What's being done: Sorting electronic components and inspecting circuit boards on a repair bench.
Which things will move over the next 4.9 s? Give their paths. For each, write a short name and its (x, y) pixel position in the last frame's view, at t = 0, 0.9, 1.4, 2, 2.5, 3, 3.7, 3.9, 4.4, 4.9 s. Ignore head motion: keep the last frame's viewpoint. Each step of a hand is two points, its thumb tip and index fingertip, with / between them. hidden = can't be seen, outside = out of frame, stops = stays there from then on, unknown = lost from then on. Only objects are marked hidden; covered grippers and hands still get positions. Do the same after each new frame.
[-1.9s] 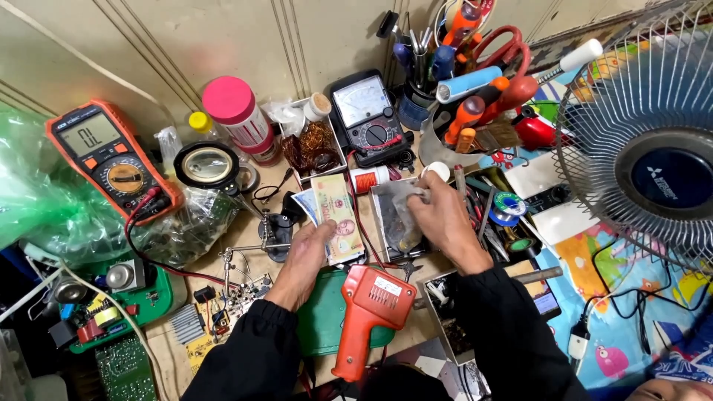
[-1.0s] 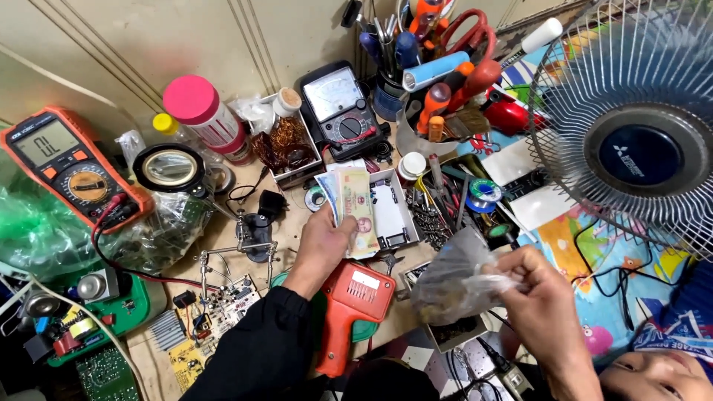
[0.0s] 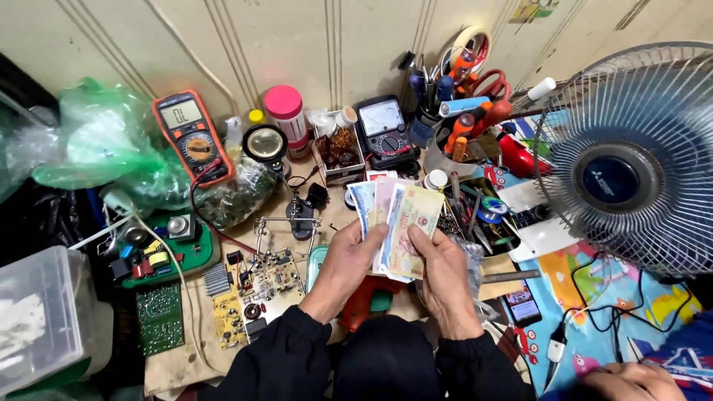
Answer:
clear plastic bag of electronic components: (470, 265) (470, 265) (470, 265) (470, 265) (470, 265) (470, 265) (470, 265) (470, 265) (454, 269) (459, 269)
stack of banknotes: (397, 225) (381, 247) (353, 231) (401, 206) (389, 194) (393, 190) hidden hidden hidden hidden
left hand: (384, 232)/(392, 228) (385, 252)/(362, 227) (381, 221)/(345, 209) (376, 207)/(350, 196) (387, 200)/(375, 189) (401, 196)/(382, 187) (402, 202)/(395, 204) (410, 208)/(395, 207) (410, 228)/(399, 217) (408, 233)/(398, 233)
right hand: (414, 230)/(413, 231) (391, 253)/(384, 243) (376, 263)/(368, 249) (412, 209)/(416, 208) (395, 212)/(397, 217) (404, 218)/(400, 221) (397, 223)/(399, 219) (423, 216)/(432, 199) (463, 282)/(470, 261) (492, 262)/(497, 246)

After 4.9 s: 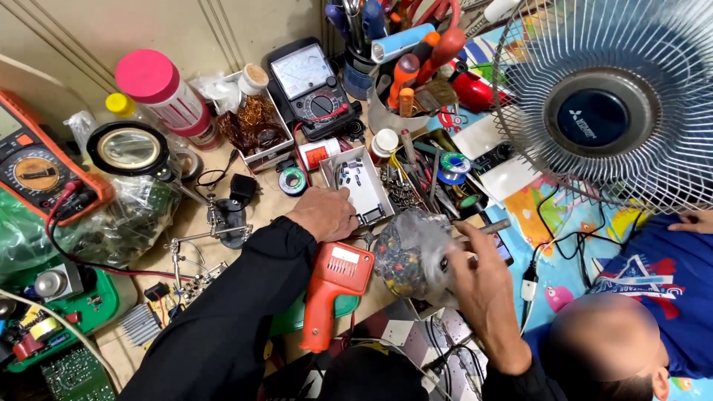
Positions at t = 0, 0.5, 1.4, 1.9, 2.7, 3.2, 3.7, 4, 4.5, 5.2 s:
clear plastic bag of electronic components: (414, 256) (413, 250) (452, 220) (424, 247) outside outside (226, 331) (229, 319) (199, 326) (176, 342)
left hand: (353, 219)/(342, 219) (353, 214)/(342, 220) (351, 219)/(343, 215) (358, 206)/(356, 178) outside/(207, 369) outside outside/(171, 383) (216, 384)/(187, 358) (121, 392)/(133, 377) outside
right hand: (447, 253)/(451, 228) (442, 252)/(435, 239) (486, 204)/(492, 187) (480, 210)/(478, 192) outside outside (198, 317)/(200, 326) (208, 317)/(207, 322) (164, 333)/(168, 348) outside

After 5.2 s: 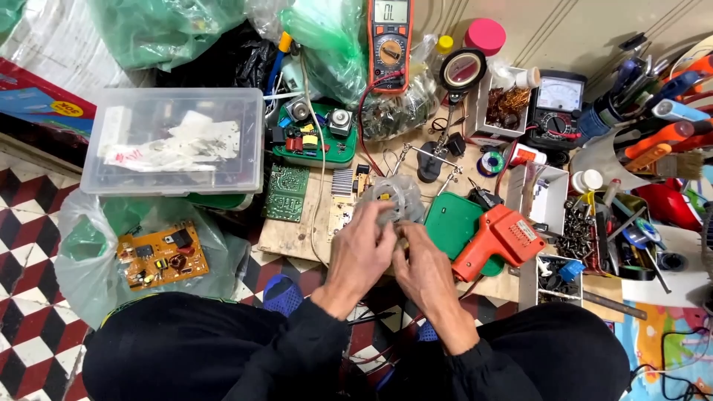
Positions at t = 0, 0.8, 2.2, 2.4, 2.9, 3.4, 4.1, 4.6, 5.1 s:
clear plastic bag of electronic components: (392, 204) (396, 216) stops
left hand: (386, 227)/(390, 206) (365, 202)/(369, 197) (355, 221)/(360, 202) (355, 221)/(361, 203) (352, 223)/(356, 206) (355, 224)/(359, 208) (356, 227)/(360, 212) (357, 221)/(361, 204) (357, 223)/(363, 205)
right hand: (399, 250)/(395, 236) (436, 229)/(440, 235) (402, 231)/(404, 225) (406, 229)/(406, 221) (402, 222)/(402, 214) (399, 230)/(395, 221) (383, 231)/(380, 224) (392, 230)/(392, 218) (393, 228)/(393, 212)

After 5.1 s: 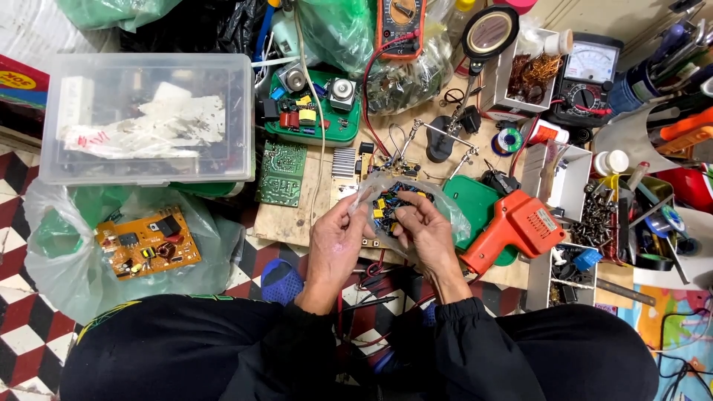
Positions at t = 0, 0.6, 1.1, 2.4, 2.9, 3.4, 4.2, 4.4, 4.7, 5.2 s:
tiny green electronic component: hidden (422, 219) (433, 242) (433, 247) (435, 254) (434, 259) (435, 258) (435, 259) (435, 262) (426, 257)
left hand: (363, 211)/(369, 191) (405, 239)/(403, 198) (432, 262)/(435, 228) (433, 267)/(433, 239) (427, 263)/(432, 247) (425, 268)/(431, 260) (440, 282)/(434, 254) (439, 279)/(437, 257) (436, 279)/(437, 261) (423, 269)/(425, 256)
right hand: (400, 213)/(400, 195) (431, 234)/(426, 209) (452, 244)/(439, 232) (442, 251)/(439, 240) (443, 253)/(443, 247) (441, 257)/(439, 254) (443, 258)/(444, 254) (442, 259)/(443, 254) (442, 262)/(442, 256) (430, 261)/(426, 253)

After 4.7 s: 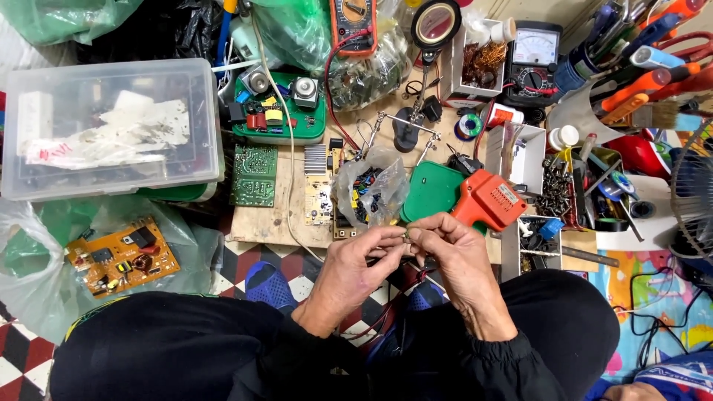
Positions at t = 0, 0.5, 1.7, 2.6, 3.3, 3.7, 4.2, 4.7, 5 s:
helping-hands magnifier stand: (422, 82) (422, 82) (422, 82) (422, 64) (519, 9) (531, 1) (468, 52) (399, 118) (349, 149)
tiny green electronic component: (405, 235) (397, 232) (391, 224) (336, 65) (318, 61) (321, 73) (324, 71) (327, 69) hidden
small black power adapter: (431, 109) (431, 109) (431, 109) hidden hidden (425, 95) (417, 90) (406, 83) (398, 78)
left hand: (406, 250)/(406, 233) (395, 243)/(397, 232) (387, 233)/(394, 237) (329, 73)/(339, 79) (309, 58)/(314, 64) (314, 72)/(319, 76) (317, 71)/(323, 75) (318, 76)/(327, 78) (322, 89)/(328, 68)
right hand: (412, 235)/(412, 230) (401, 235)/(396, 228) (396, 221)/(389, 222) (415, 61)/(429, 57) outside/(497, 16) outside (501, 24)/(484, 32) (409, 99)/(385, 146) (354, 142)/(345, 172)

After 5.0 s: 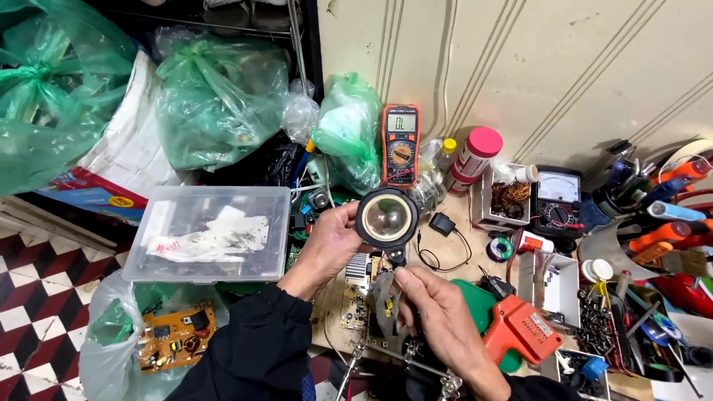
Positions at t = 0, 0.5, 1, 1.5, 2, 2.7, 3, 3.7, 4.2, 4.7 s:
helping-hands magnifier stand: (398, 278) (401, 275) (402, 276) (402, 277) (402, 278) (402, 279) (402, 279) (401, 280) (474, 226) (481, 205)
right hand: (402, 275)/(392, 298) (404, 277)/(398, 301) (404, 280)/(396, 300) (402, 282)/(394, 299) (401, 285)/(394, 300) (400, 286)/(396, 303) (401, 286)/(395, 301) (399, 288)/(392, 300) (459, 225)/(458, 240) (480, 193)/(472, 205)

